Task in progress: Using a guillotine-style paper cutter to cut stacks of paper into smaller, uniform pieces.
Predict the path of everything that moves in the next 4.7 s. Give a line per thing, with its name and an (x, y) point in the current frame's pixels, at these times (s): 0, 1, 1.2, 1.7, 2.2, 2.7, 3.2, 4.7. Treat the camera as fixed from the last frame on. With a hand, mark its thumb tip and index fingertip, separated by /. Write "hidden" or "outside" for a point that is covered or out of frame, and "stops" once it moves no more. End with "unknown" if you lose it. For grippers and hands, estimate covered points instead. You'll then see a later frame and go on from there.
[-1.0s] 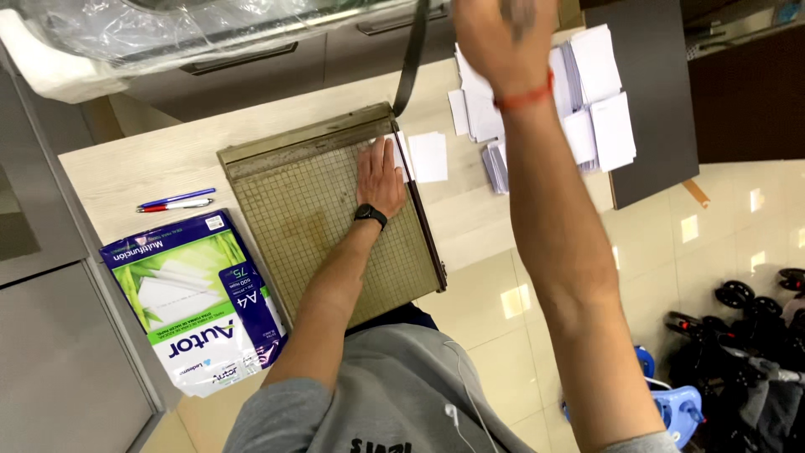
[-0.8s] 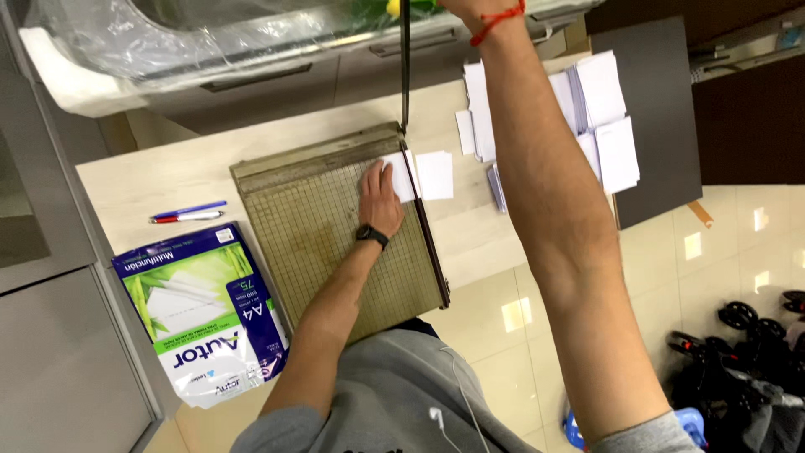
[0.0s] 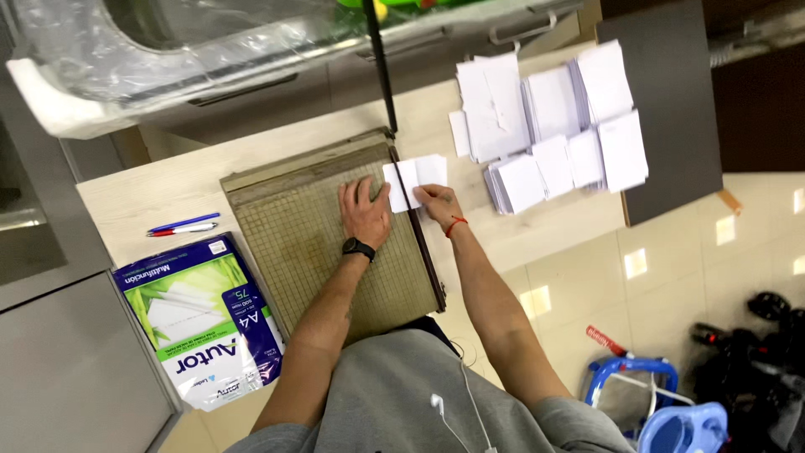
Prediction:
small stack of white paper: (401, 185) (455, 259) (450, 262) (460, 253) (482, 250) (478, 238) (483, 226) (472, 180)
small stack of white paper: (430, 174) (505, 260) (505, 260) (481, 252) (487, 251) (480, 238) (484, 226) (477, 177)
left hand: (379, 200)/(387, 182) (458, 275)/(474, 259) (450, 271)/(461, 253) (468, 259)/(466, 248) (480, 248)/(486, 249) (469, 239)/(475, 232) (477, 231)/(465, 211) (469, 199)/(443, 175)
right hand: (413, 188)/(414, 191) (508, 267)/(506, 269) (507, 265)/(507, 270) (480, 258)/(479, 257) (491, 248)/(491, 242) (484, 237)/(482, 227) (495, 227)/(502, 216) (491, 183)/(487, 153)

